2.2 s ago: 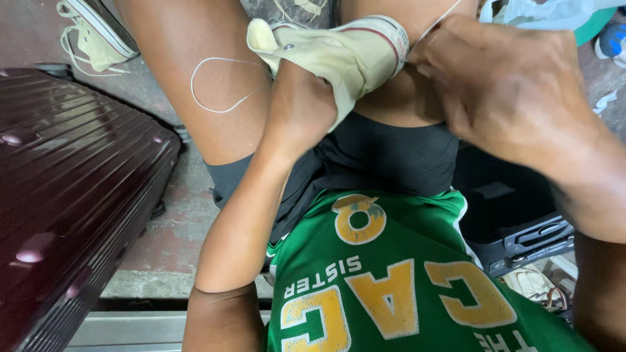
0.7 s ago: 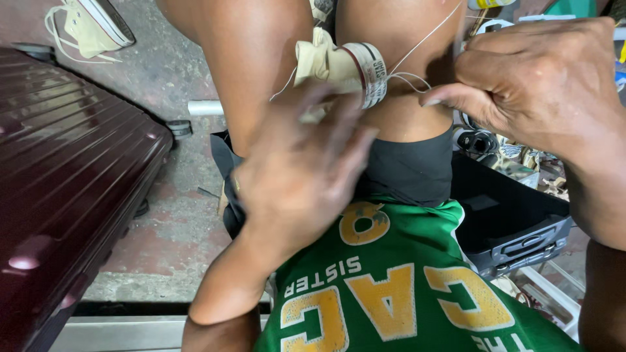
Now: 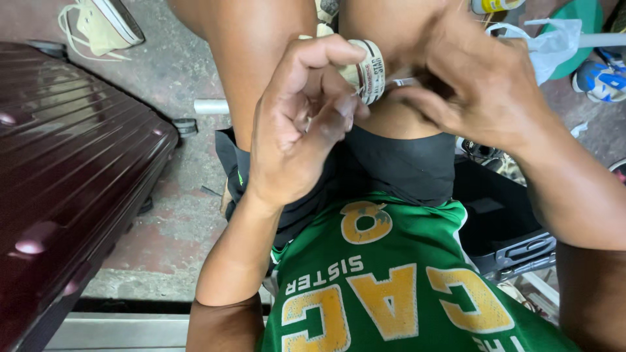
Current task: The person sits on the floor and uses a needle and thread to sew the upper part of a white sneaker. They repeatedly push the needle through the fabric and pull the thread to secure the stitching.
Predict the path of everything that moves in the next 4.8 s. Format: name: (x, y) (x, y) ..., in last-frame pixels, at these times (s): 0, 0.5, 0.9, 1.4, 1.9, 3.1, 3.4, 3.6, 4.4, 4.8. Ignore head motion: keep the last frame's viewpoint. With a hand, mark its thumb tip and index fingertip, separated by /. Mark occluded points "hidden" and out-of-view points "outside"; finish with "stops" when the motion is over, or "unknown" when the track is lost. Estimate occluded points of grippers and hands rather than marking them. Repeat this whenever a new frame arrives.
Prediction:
cream high-top canvas sneaker: (352, 66) (331, 63) (330, 61) (354, 68) (343, 72) (418, 85) (409, 90) (419, 86) (421, 76) (424, 72)
stitching awl needle: (403, 82) (390, 95) (395, 92) (402, 88) (409, 84) (517, 87) (524, 89) (534, 90) (531, 89) (538, 73)
white sewing thread: (396, 82) (387, 95) (416, 77) (412, 73) (395, 78) (506, 84) (513, 88) (524, 87) (525, 87) (269, 55)
left hand: (342, 101)/(351, 53) (404, 116)/(397, 24) (393, 120)/(389, 23) (394, 119)/(379, 17) (280, 101)/(285, 79) (368, 112)/(373, 113) (335, 113)/(334, 137) (310, 104)/(308, 113) (404, 102)/(369, 121) (179, 72)/(172, 101)
right hand: (402, 100)/(412, 82) (405, 101)/(408, 85) (587, 55)/(592, 43) (474, 90)/(467, 67) (385, 115)/(398, 32) (476, 98)/(490, 54) (485, 99)/(501, 58) (490, 98)/(509, 57) (469, 90)/(502, 45) (476, 79)/(507, 43)

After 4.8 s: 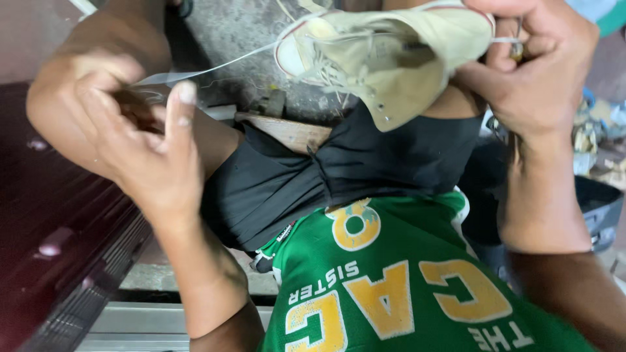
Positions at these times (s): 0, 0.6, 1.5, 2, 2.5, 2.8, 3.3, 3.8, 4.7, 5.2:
cream high-top canvas sneaker: (391, 59) (339, 56) (306, 58) (298, 66) (303, 71) (309, 70) (302, 73) (295, 64) (288, 41) (283, 43)
stitching awl needle: (513, 44) (432, 56) (404, 55) (390, 54) (407, 57) (420, 60) (443, 64) (486, 60) (405, 91) (362, 59)
white sewing thread: (220, 66) (303, 65) (399, 64) (383, 54) (413, 57) (412, 54) (390, 65) (421, 45) (402, 27) (402, 27)
left hand: (148, 93)/(144, 119) (348, 80)/(356, 55) (301, 63)/(306, 38) (311, 83)/(314, 64) (317, 99)/(321, 80) (333, 101)/(336, 91) (328, 99)/(328, 86) (339, 81)/(340, 67) (321, 70)/(319, 58) (324, 66)/(316, 53)
right hand: (448, 58)/(472, 16) (374, 80)/(385, 19) (428, 116)/(428, 18) (365, 75)/(404, 53) (445, 52)/(447, 63) (441, 45)/(443, 69) (399, 66)/(416, 83) (541, 11)/(473, 40) (382, 81)/(370, 61) (389, 77)/(369, 48)

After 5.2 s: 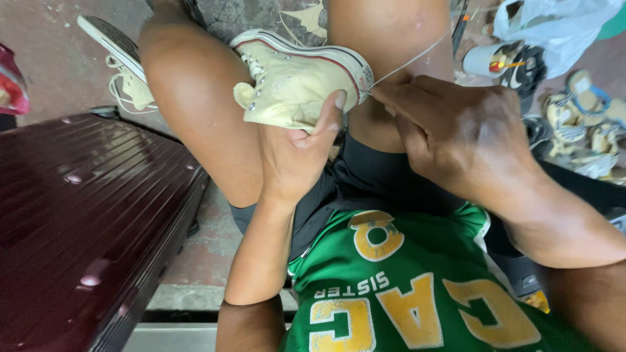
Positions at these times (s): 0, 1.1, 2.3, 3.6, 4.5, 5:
cream high-top canvas sneaker: (298, 83) (302, 74) (356, 71) (324, 87) (326, 82) (307, 91)
stitching awl needle: (377, 96) hidden (471, 67) hidden hidden (453, 33)
white sewing thread: (411, 61) hidden (325, 91) hidden (413, 58) (401, 66)
left hand: (338, 101)/(329, 90) (338, 104)/(335, 93) (307, 102)/(311, 100) (334, 109)/(345, 90) (334, 98)/(344, 78) (293, 144)/(298, 126)
right hand: (404, 111)/(382, 86) (363, 85)/(379, 79) (461, 73)/(462, 61) (418, 100)/(403, 82) (398, 90)/(465, 65) (442, 94)/(507, 75)

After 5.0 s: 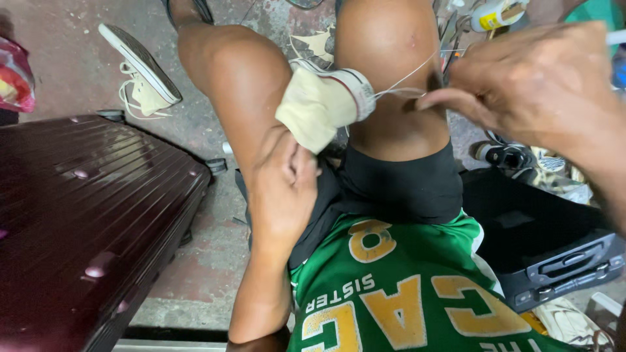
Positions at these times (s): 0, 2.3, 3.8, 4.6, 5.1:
cream high-top canvas sneaker: (321, 101) (332, 99) (333, 82) (346, 88) (342, 79)
stitching awl needle: (445, 61) hidden (425, 110) (436, 110) (443, 109)
white sewing thread: (401, 86) (378, 90) (416, 103) (427, 107) (433, 103)
left hand: (306, 146)/(310, 131) (353, 144)/(298, 68) (357, 136)/(365, 115) (337, 109)/(344, 96) (348, 119)/(342, 117)
right hand: (436, 110)/(489, 97) (462, 81)/(454, 55) (384, 117)/(398, 76) (394, 121)/(414, 81) (397, 115)/(419, 80)

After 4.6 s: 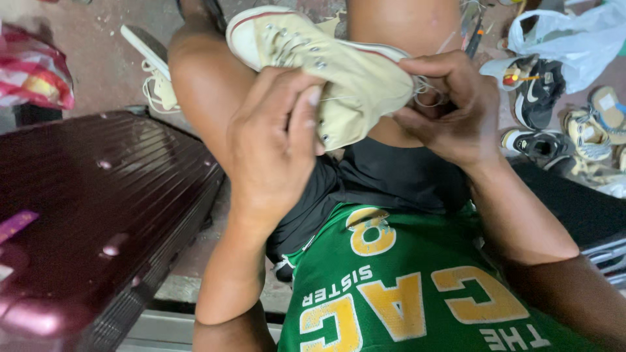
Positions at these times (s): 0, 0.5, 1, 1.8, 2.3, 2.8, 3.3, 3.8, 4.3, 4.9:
cream high-top canvas sneaker: (333, 78) (332, 68) (310, 76) (305, 56) (305, 71) (305, 68) (309, 73) (306, 78) (313, 82) (316, 96)
stitching awl needle: (435, 96) (442, 94) (415, 97) (394, 82) (393, 94) (393, 89) (392, 95) (386, 91) (417, 103) hidden
white sewing thread: (425, 93) (431, 88) (222, 143) (225, 118) (228, 129) (228, 127) (230, 130) (233, 137) (391, 111) (380, 115)
left hand: (314, 101)/(322, 87) (335, 110)/(329, 108) (151, 132)/(142, 172) (335, 78)/(341, 48) (321, 99)/(320, 73) (321, 106)/(321, 79) (323, 111)/(322, 83) (324, 114)/(322, 88) (330, 114)/(327, 81) (332, 127)/(334, 104)
right hand: (392, 110)/(410, 67) (395, 103)/(415, 65) (380, 107)/(392, 68) (351, 96)/(362, 55) (361, 110)/(366, 69) (361, 102)/(369, 62) (368, 119)/(375, 55) (364, 119)/(381, 49) (401, 113)/(421, 108) (399, 88)/(408, 109)

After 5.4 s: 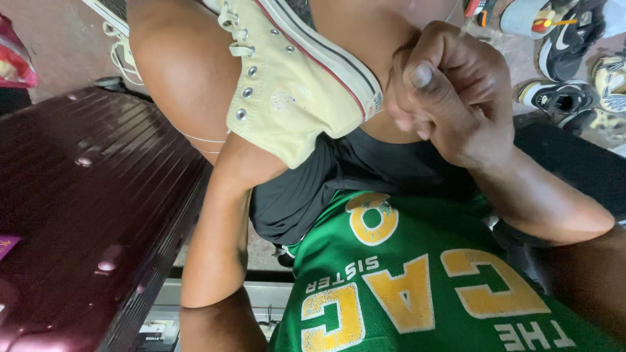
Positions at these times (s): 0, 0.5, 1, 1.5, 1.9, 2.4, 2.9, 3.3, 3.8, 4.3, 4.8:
cream high-top canvas sneaker: (296, 86) (283, 83) (280, 88) (281, 89) (272, 82) (275, 83) (350, 63) (347, 54) (307, 83) (283, 100) (291, 113)
stitching awl needle: hidden hidden (360, 118) (350, 126) (332, 114) (393, 98) (458, 81) (477, 81) hidden hidden hidden
white sewing thread: (203, 142) (208, 150) (210, 150) (210, 150) (210, 150) (210, 150) (241, 159) (231, 157) (220, 159) (397, 24) (419, 25)
left hand: (313, 131)/(311, 96) (329, 127)/(325, 109) (325, 130)/(316, 109) (323, 131)/(317, 112) (319, 121)/(310, 101) (315, 139)/(306, 119) (147, 222)/(158, 228) (329, 144)/(318, 134) (308, 120)/(323, 110) (304, 115)/(300, 87) (314, 125)/(318, 103)
right hand: (426, 74)/(424, 96) (466, 83)/(448, 68) (385, 132)/(368, 113) (384, 150)/(360, 125) (372, 142)/(361, 128) (355, 118)/(373, 112) (457, 82)/(459, 75) (464, 83)/(473, 72) (414, 115)/(421, 102) (389, 141)/(373, 114) (385, 140)/(373, 116)

